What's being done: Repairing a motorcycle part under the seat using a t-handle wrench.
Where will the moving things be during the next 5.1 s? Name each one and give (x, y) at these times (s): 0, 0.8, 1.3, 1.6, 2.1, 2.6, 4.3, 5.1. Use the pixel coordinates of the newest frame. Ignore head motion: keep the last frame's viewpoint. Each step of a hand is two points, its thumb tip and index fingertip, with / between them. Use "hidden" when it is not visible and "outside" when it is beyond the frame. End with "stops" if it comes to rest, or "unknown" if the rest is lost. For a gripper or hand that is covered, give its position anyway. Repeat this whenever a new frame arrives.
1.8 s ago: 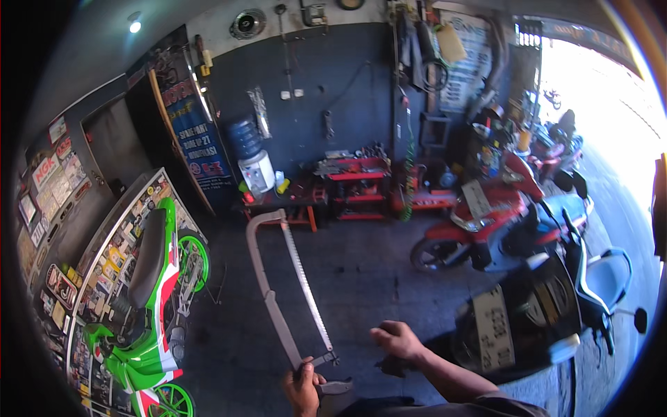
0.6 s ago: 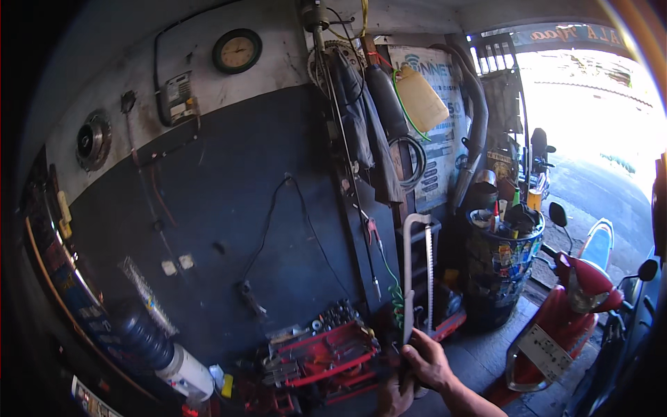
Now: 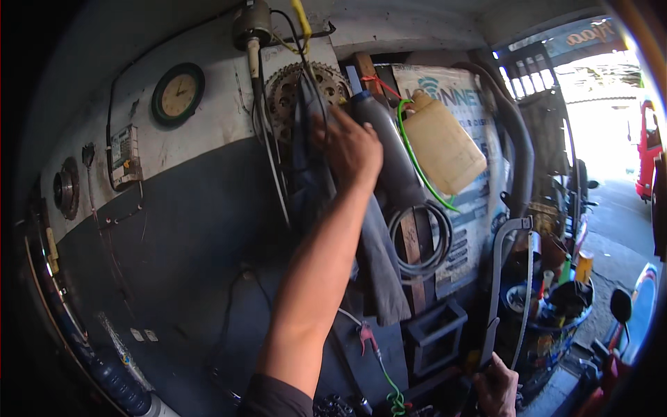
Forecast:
hacksaw: (507, 308) (356, 132) (332, 145) (337, 144) (348, 160) (347, 167) hidden hidden
grey-blue work jacket: (339, 198) (276, 211) (292, 213) (300, 202) (319, 209) (321, 209) hidden hidden
left hand: (364, 123)/(329, 107) (244, 94)/(225, 96) (258, 94)/(247, 99) (274, 88)/(265, 90) (285, 91)/(278, 92) (295, 95)/(285, 93) outside unknown
right hand: (481, 376)/(488, 354) (364, 160)/(365, 155) (322, 157)/(328, 155) (335, 143)/(342, 139) (324, 103)/(327, 86) (303, 93)/(310, 71) outside unknown

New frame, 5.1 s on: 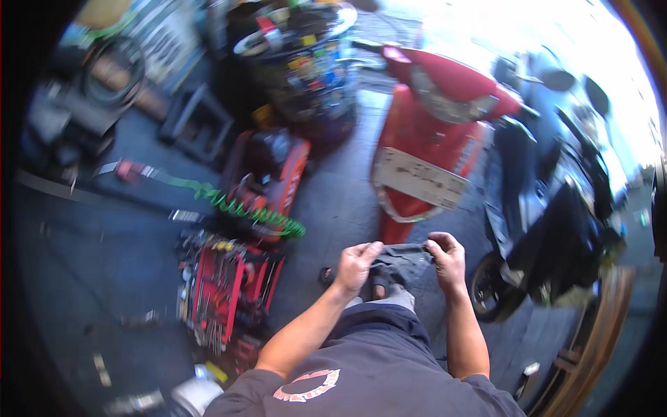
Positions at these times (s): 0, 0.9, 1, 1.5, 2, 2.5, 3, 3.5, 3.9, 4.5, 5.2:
dark grey rag: (399, 266) (315, 314) (313, 315) (231, 332) (216, 329) (216, 329) (216, 329) (216, 329) (216, 329) hidden hidden
left hand: (381, 246)/(389, 252) (298, 305)/(302, 304) (296, 305)/(298, 305) (231, 328)/(236, 331) (253, 358)/(260, 361) (258, 390)/(258, 389) (246, 366)/(235, 364) (245, 365)/(234, 361) (241, 362)/(235, 361) (233, 374)/(233, 369) (241, 381)/(239, 377)
right hand: (430, 243)/(430, 237) (309, 309)/(317, 306) (307, 311)/(315, 308) (331, 293)/(339, 299) (304, 268)/(310, 272) (263, 348)/(269, 344) (244, 363)/(236, 357) (242, 361)/(244, 358) (250, 368)/(250, 361) (240, 368)/(241, 363) (237, 375)/(235, 371)

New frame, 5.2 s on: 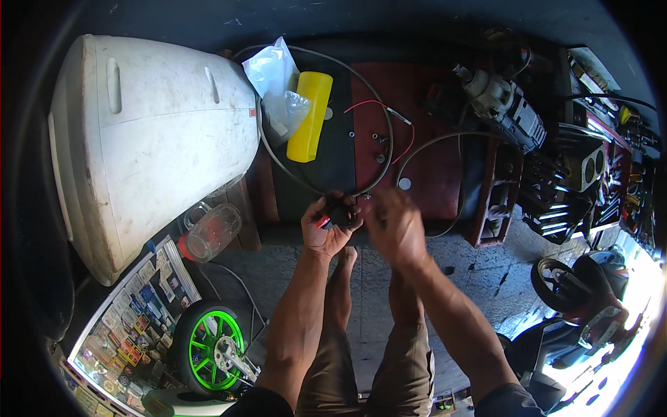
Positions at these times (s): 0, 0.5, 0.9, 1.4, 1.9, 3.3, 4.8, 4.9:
small dark bolts and spacers: (380, 153) (391, 162) (390, 178) (389, 199) (375, 199) (385, 198) stops
right hand: (373, 209)/(374, 193) (394, 154)/(395, 146) (387, 142)/(389, 134) (377, 197)/(382, 191) (371, 199)/(380, 191) (408, 178)/(376, 177) (401, 183)/(372, 183) (401, 182)/(372, 181)

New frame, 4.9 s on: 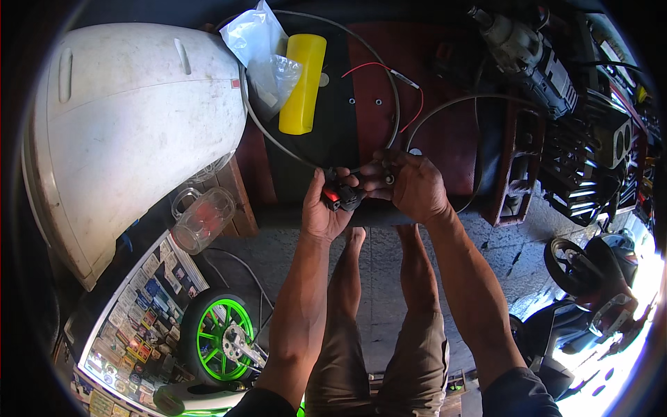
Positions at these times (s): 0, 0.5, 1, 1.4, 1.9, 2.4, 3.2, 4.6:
small dark bolts and spacers: (390, 177) (394, 175) (399, 171) (401, 173) hidden hidden hidden (415, 164)
left hand: (313, 169)/(341, 171) (316, 169)/(342, 170) (319, 169)/(342, 170) (320, 170)/(344, 171) (322, 174)/(345, 172) (321, 175)/(342, 176) (322, 175)/(343, 171) (321, 172)/(349, 149)
right hand: (408, 154)/(375, 154) (412, 152)/(380, 156) (412, 150)/(384, 162) (415, 146)/(383, 155) (393, 146)/(386, 166) (384, 122)/(388, 113) (325, 70)/(329, 61) (433, 134)/(400, 145)

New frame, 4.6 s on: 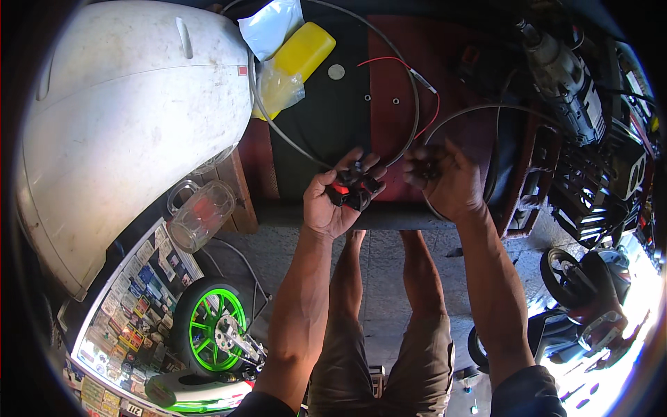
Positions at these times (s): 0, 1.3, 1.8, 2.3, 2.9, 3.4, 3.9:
black switch assembly with red button: (351, 191) (344, 197) (348, 191) (345, 189) (348, 187) (352, 188) (337, 192)
small metal nut: (367, 97) (367, 97) (367, 97) (368, 96) (368, 103) (374, 196) hidden
small dark bolts and spacers: (428, 169) (411, 180) hidden hidden hidden hidden hidden
left hand: (330, 170)/(360, 147) (322, 178)/(354, 169) (331, 170)/(354, 163) (327, 168)/(353, 157) (327, 165)/(360, 151) (331, 165)/(365, 155) (321, 166)/(342, 163)
right hand: (449, 140)/(415, 148) (447, 142)/(397, 153) (401, 104)/(407, 99) (372, 99)/(378, 97) (368, 106)/(376, 95) (372, 202)/(385, 189) (406, 186)/(417, 178)

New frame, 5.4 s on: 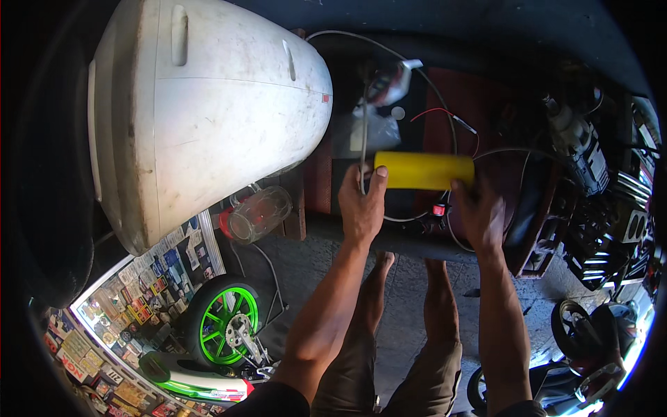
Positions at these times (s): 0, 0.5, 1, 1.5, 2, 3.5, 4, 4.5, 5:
yellow plastic tube: (423, 171) (449, 179) (462, 183) (462, 189) stops
silver foil packet with wires: (388, 85) (388, 85) (388, 85) (388, 85) (418, 120) stops
grey power cord: (363, 177) (372, 133) (382, 172) (367, 165) (355, 168) (409, 244) stops
left hand: (378, 167)/(372, 164) (394, 134)/(363, 110) (378, 109)/(356, 82) (363, 157)/(360, 147) (345, 168)/(346, 175) (393, 245)/(389, 216) (336, 201)/(321, 179) (257, 79)/(252, 65) (312, 79)/(297, 64)
right hand: (457, 180)/(466, 173) (488, 171)/(492, 163) (487, 174)/(488, 167) (458, 162)/(466, 150) (435, 127)/(443, 127) (413, 260)/(405, 252) (428, 258)/(422, 245) (410, 246)/(401, 240) (439, 237)/(433, 235)

